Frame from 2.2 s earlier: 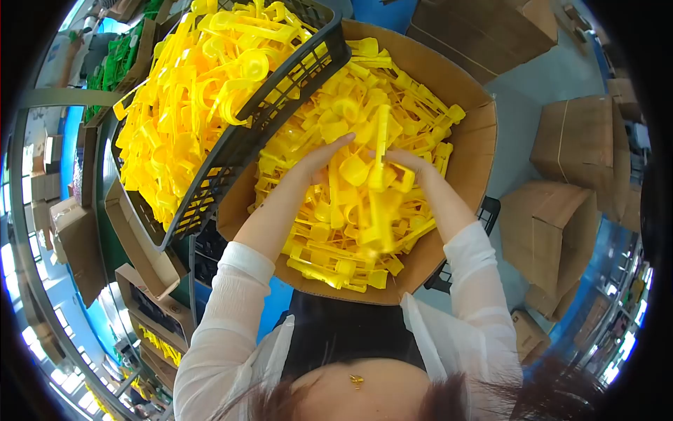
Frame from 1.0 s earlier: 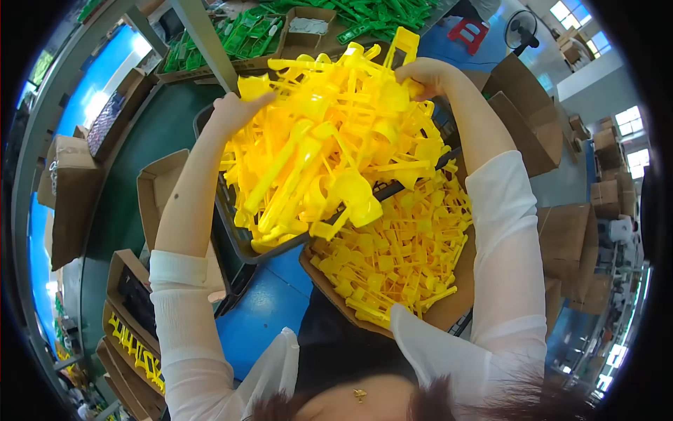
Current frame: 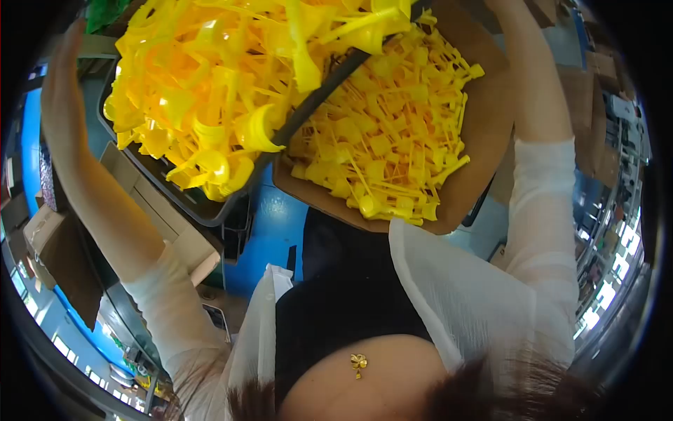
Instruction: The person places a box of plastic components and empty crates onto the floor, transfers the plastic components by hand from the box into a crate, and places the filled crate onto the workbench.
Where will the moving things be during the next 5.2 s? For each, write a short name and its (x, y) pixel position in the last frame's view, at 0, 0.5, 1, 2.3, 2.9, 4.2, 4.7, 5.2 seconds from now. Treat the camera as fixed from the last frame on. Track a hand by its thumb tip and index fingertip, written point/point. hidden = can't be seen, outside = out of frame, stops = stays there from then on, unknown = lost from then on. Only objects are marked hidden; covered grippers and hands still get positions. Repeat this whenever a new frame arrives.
black plastic crate: (240, 103) (240, 103) (240, 103) (240, 103) (240, 103) (238, 118) (270, 112) (280, 128)
bunch of yellow plastic parts: hidden (396, 169) (400, 169) (607, 199) outside hidden hidden hidden
left hand: (78, 42)/(86, 26) (342, 160)/(302, 154) (384, 142)/(348, 133) (613, 128)/(552, 35) (225, 6)/outside (185, 227)/(176, 212) (185, 201)/(187, 191) (191, 216)/(189, 209)
right hand: outside (450, 144)/(447, 148) (440, 146)/(440, 143) (605, 206)/(609, 137) outside outside (452, 44)/(456, 39) (467, 79)/(452, 70)

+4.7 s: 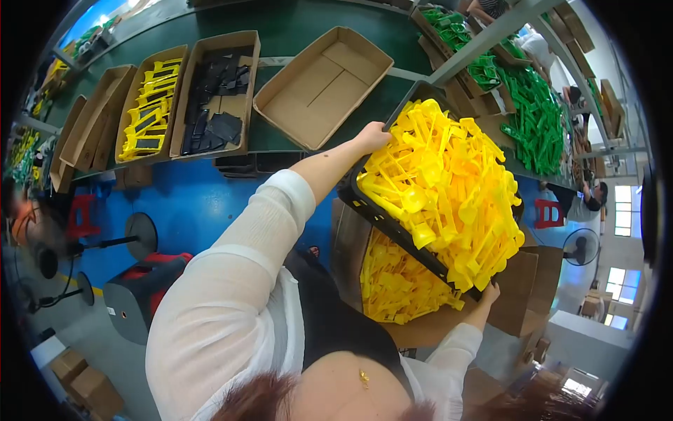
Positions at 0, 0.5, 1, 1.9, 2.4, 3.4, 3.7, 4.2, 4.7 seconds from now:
black plastic crate: (431, 192) (433, 201) (434, 192) (434, 192) (434, 192) (434, 192) (434, 192) (434, 192) (448, 192)
wide shallow cardboard tray: (100, 116) (100, 116) (100, 116) (100, 120) (124, 90) (218, 88) stops
narrow shallow cardboard tray: (65, 142) (65, 142) (65, 142) (75, 141) (70, 123) (127, 197) (137, 174) stops
left hand: (391, 137)/(390, 137) (389, 142)/(380, 138) (115, 183)/(114, 181) (68, 185)/(71, 183) (65, 184)/(68, 178) (114, 213)/(120, 212) (127, 201)/(134, 200) (282, 192)/(295, 190) (392, 148)/(389, 141)
right hand: (489, 278)/(491, 279) (484, 291)/(479, 284) (458, 255)/(463, 253) (95, 134)/(99, 134) (119, 98)/(126, 90) (162, 217)/(167, 215) (173, 213)/(180, 215) (432, 329)/(431, 325) (480, 276)/(478, 278)

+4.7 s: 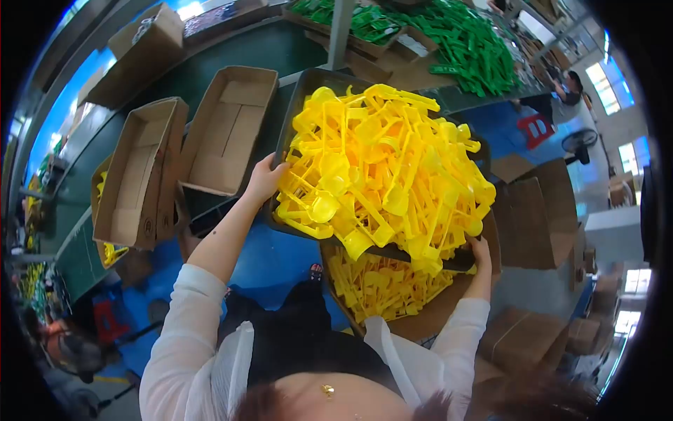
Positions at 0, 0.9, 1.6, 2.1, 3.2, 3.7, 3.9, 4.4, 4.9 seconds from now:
black plastic crate: (379, 171) (141, 273) (63, 291) (66, 267) (79, 253) stops
black plastic crate: (389, 339) (389, 339) (389, 339) (389, 339) (389, 339) (416, 349) (414, 349) (407, 329) (490, 386)
left hand: (287, 164)/(286, 157) (54, 331)/(57, 321) (42, 319)/(46, 320) (49, 281)/(54, 287) (24, 254)/(23, 247) (278, 208)/(282, 202) (379, 283)/(380, 277) (403, 317)/(401, 309) (429, 323)/(432, 317)
right hand: (467, 234)/(467, 236) (415, 266)/(412, 235) (60, 216)/(64, 219) (90, 258)/(93, 260) (186, 323)/(191, 319) (396, 375)/(398, 380) (401, 381)/(399, 387) (408, 367)/(401, 370) (488, 411)/(489, 408)

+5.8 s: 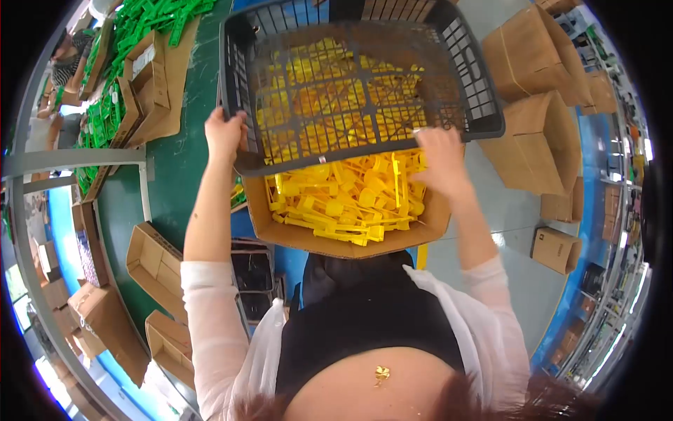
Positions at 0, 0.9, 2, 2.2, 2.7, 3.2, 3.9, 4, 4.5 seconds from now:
black plastic crate: (357, 84) (339, 96) (339, 96) (339, 96) (339, 96) (339, 96) (347, 78) (349, 80) (343, 71)
bunch of yellow plastic parts: hidden hidden (312, 196) (315, 202) (316, 206) (333, 70) (363, 68) stops
left hand: (243, 114)/(241, 113) (309, 170)/(273, 174) (301, 188)/(315, 182) (301, 195)/(320, 184) (306, 210)/(327, 195) (312, 45)/(324, 42) (316, 99)/(306, 91) (315, 104)/(307, 95) (288, 141)/(267, 139)
right hand: (411, 164)/(414, 128) (401, 163)/(392, 172) (325, 206)/(317, 175) (329, 215)/(320, 181) (337, 243)/(319, 197) (341, 82)/(337, 37) (434, 90)/(436, 80) (434, 99)/(437, 87) (396, 111)/(406, 105)

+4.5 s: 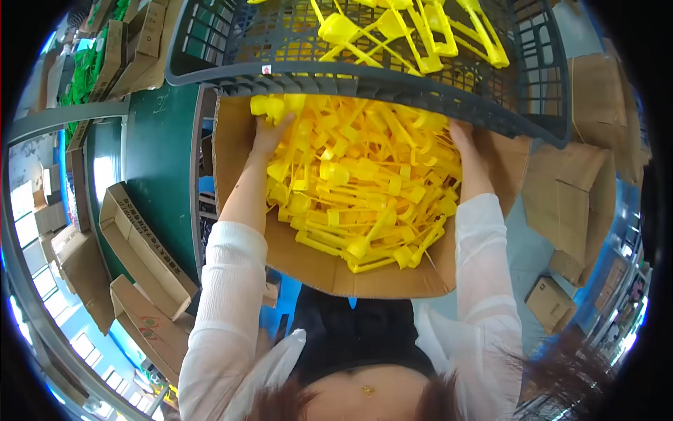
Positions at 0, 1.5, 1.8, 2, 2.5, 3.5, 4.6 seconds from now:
bunch of yellow plastic parts: hidden (327, 239) (315, 108) (366, 2) (373, 11) (385, 27) (385, 27)
bunch of yellow plastic parts: hidden hidden hidden hidden hidden (371, 191) (378, 247)
left hand: (290, 118)/(267, 108) (294, 289)/(345, 249) unknown
right hand: (442, 112)/(455, 107) (339, 319)/(326, 228) (376, 349)/outside outside (443, 197)/(452, 193) (442, 165)/(440, 162) (429, 288)/(446, 205)

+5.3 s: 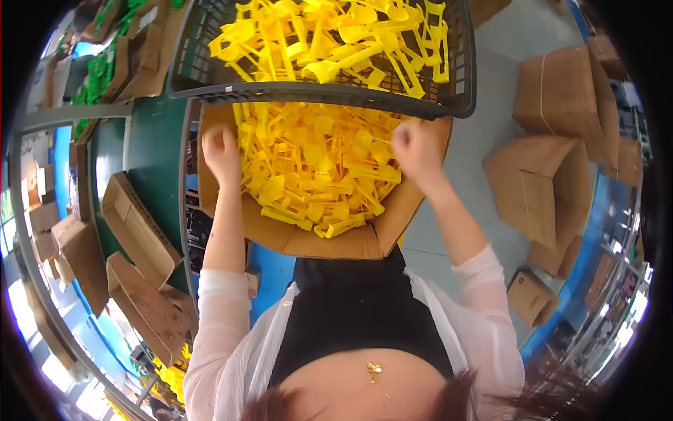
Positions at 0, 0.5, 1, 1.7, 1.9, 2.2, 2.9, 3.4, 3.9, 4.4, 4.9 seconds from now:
bunch of yellow plastic parts: hidden (315, 164) (306, 174) (260, 169) (293, 25) (333, 35) (330, 61) stops
bunch of yellow plastic parts: hidden hidden hidden hidden hidden hidden hidden (295, 142) (317, 164) (313, 158) (311, 158)
left hand: (229, 132)/(224, 127) (267, 148)/(262, 156) (280, 150)/(288, 153) (226, 173)/(224, 145) (218, 3)/outside (309, 38)/(287, 1) (236, 121)/(230, 115) (274, 123)/(254, 115) (277, 160)/(262, 169) (300, 123)/(275, 113) (305, 142)/(284, 130)
right hand: (394, 130)/(403, 123) (361, 134)/(381, 139) (307, 146)/(306, 139) (252, 211)/(244, 110) outside (390, 43)/(410, 11) (337, 146)/(337, 137) (311, 131)/(318, 109) (387, 142)/(396, 151) (359, 138)/(364, 149) (332, 137)/(340, 140)

